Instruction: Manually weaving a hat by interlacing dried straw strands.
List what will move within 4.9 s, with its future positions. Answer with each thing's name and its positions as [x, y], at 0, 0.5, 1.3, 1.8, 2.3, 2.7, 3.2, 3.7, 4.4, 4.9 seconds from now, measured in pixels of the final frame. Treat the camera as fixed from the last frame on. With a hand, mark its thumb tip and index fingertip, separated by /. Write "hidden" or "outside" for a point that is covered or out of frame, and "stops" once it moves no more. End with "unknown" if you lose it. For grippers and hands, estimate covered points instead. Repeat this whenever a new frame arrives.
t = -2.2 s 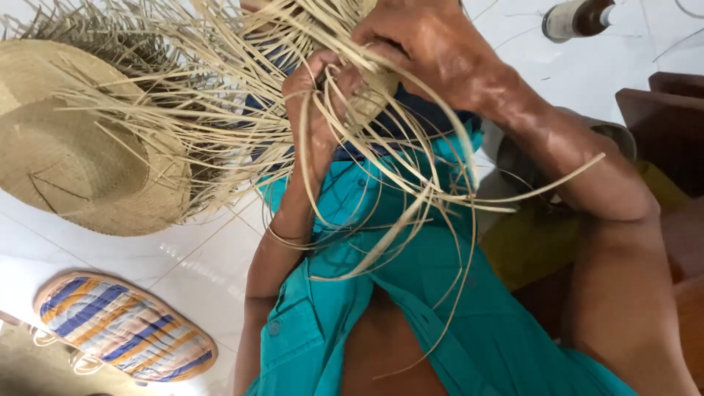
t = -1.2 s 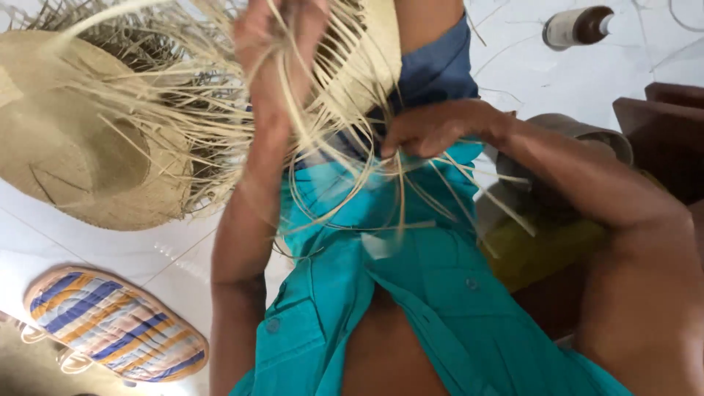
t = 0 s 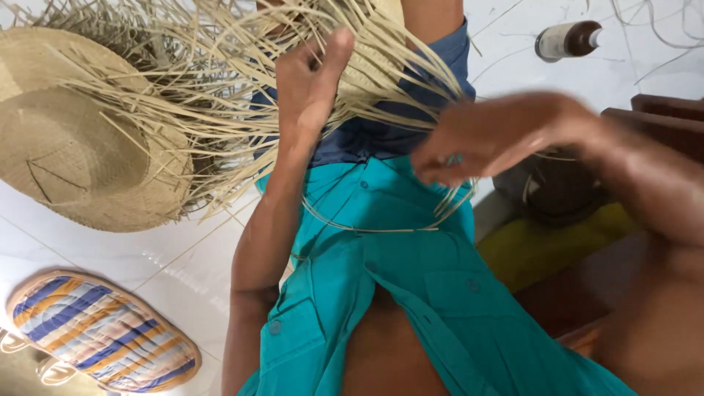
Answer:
left hand: [345, 38]/[340, 70] [368, 34]/[363, 16] [372, 31]/[363, 7] [363, 25]/[359, 24] [371, 29]/[359, 11] [349, 36]/[347, 24] [358, 34]/[341, 25] [362, 39]/[346, 36] [323, 104]/[309, 101] [318, 112]/[321, 106]
right hand: [439, 176]/[450, 184] [403, 25]/[367, 3] [390, 26]/[376, 17] [401, 14]/[402, 13] [373, 9]/[390, 10] [313, 141]/[311, 139] [295, 152]/[297, 150] [302, 160]/[297, 156] [307, 156]/[308, 156] [315, 158]/[311, 161]

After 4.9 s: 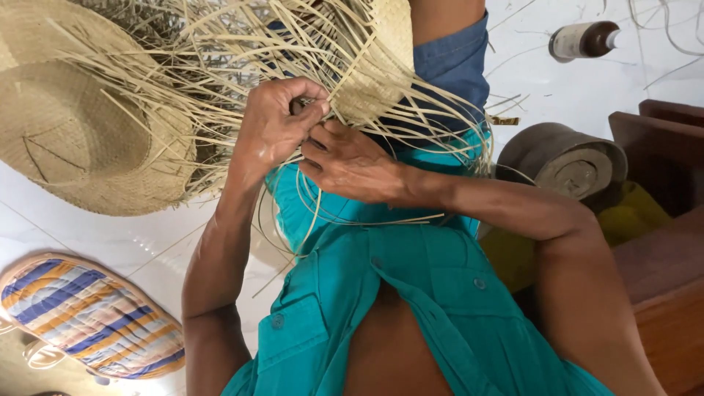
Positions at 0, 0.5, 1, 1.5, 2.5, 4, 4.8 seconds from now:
partly woven straw hat with loose strands: [361, 64] [364, 61] [357, 50] [357, 46] [353, 50] [358, 55] [355, 55]
left hand: [323, 110]/[327, 105] [339, 110]/[342, 111] [355, 102]/[355, 95] [353, 82]/[359, 76] [364, 82]/[357, 67] [358, 81]/[358, 90] [351, 83]/[350, 78]

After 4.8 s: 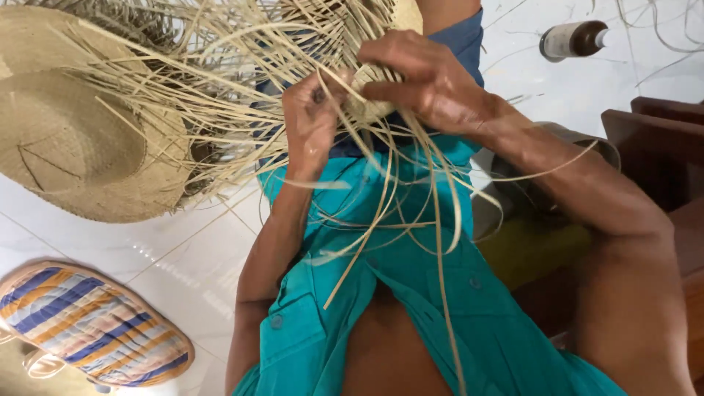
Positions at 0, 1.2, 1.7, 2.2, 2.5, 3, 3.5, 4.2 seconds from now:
left hand: [350, 85]/[349, 80] [351, 91]/[360, 89] [365, 89]/[356, 75] [361, 81]/[367, 73] [365, 89]/[360, 77] [363, 76]/[365, 78] [363, 81]/[367, 78] [379, 89]/[370, 78]
right hand: [366, 94]/[361, 93] [375, 81]/[382, 80] [392, 60]/[367, 39] [379, 97]/[374, 90] [399, 79]/[362, 69] [374, 88]/[374, 48] [382, 60]/[375, 50] [374, 69]/[372, 52]

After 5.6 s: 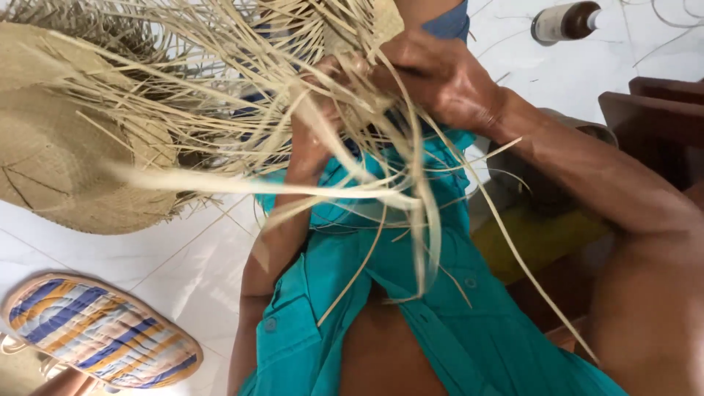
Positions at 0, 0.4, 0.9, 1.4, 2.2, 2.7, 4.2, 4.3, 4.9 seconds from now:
left hand: [342, 101]/[328, 75] [337, 63]/[348, 64] [358, 105]/[355, 69] [366, 83]/[367, 68] [372, 79]/[373, 57] [360, 79]/[349, 71] outside [295, 40]/[299, 47] [380, 40]/[355, 19]
right hand: [380, 90]/[374, 78] [357, 56]/[366, 43] [386, 72]/[378, 73] [377, 46]/[374, 44] [370, 59]/[378, 47] [370, 49]/[369, 42] [384, 148]/[398, 167] [400, 159]/[418, 163] [379, 124]/[385, 116]

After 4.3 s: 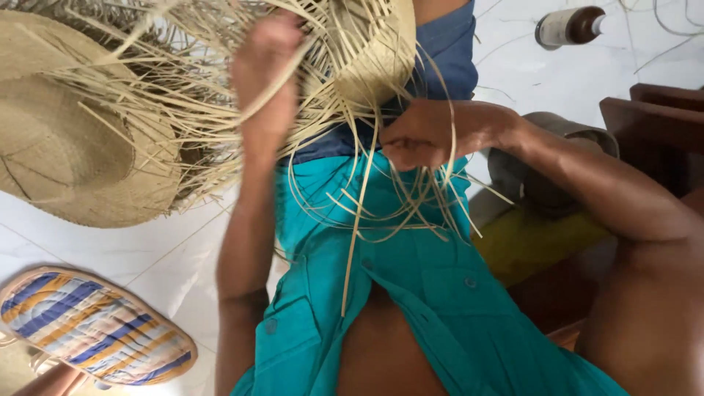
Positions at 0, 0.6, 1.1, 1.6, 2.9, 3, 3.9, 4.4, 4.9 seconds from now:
left hand: [297, 34]/[300, 42] [382, 36]/[357, 14] outside [367, 7]/[365, 9] [363, 27]/[370, 24] [357, 19]/[364, 25] [368, 31]/outside [352, 34]/[349, 59] [355, 64]/[344, 85]
right hand: [400, 157]/[418, 160] [380, 119]/[387, 112] [398, 64]/[398, 80] [386, 28]/[393, 29] outside [402, 24]/[380, 27] [304, 126]/[280, 131] [385, 17]/[383, 19] [329, 138]/[322, 134]

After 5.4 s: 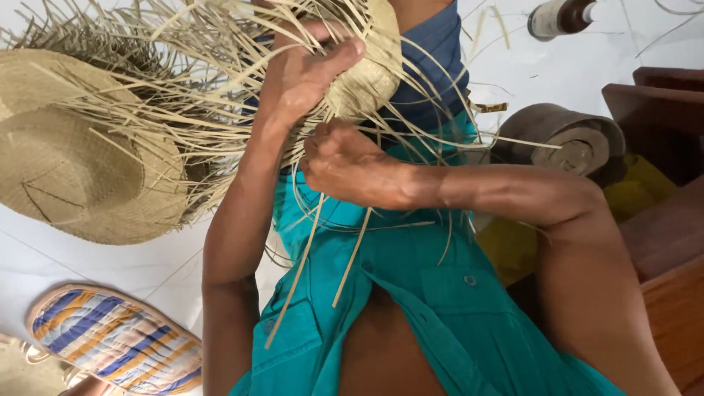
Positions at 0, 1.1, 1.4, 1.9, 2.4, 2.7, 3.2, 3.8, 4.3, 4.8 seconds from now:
partly woven straw hat with loose strands: [354, 61] [356, 65] [360, 63] [352, 61] [350, 61] [345, 60] [334, 52] [326, 48] [330, 45] [332, 52]
left hand: [361, 49]/[349, 45] [362, 45]/[352, 42] [360, 62]/[351, 58] [318, 110]/[320, 94] [324, 108]/[324, 104] [321, 107]/[323, 97] [323, 98]/[327, 93] [324, 103]/[325, 92] [328, 97]/[328, 85] [331, 105]/[330, 95]
right hand: [325, 156]/[325, 156] [308, 173]/[294, 160] [316, 164]/[314, 159] [315, 164]/[312, 162] [318, 165]/[314, 171] [367, 81]/[371, 81] [357, 96]/[349, 75] [339, 111]/[332, 79] [334, 90]/[322, 74] [334, 86]/[321, 84]

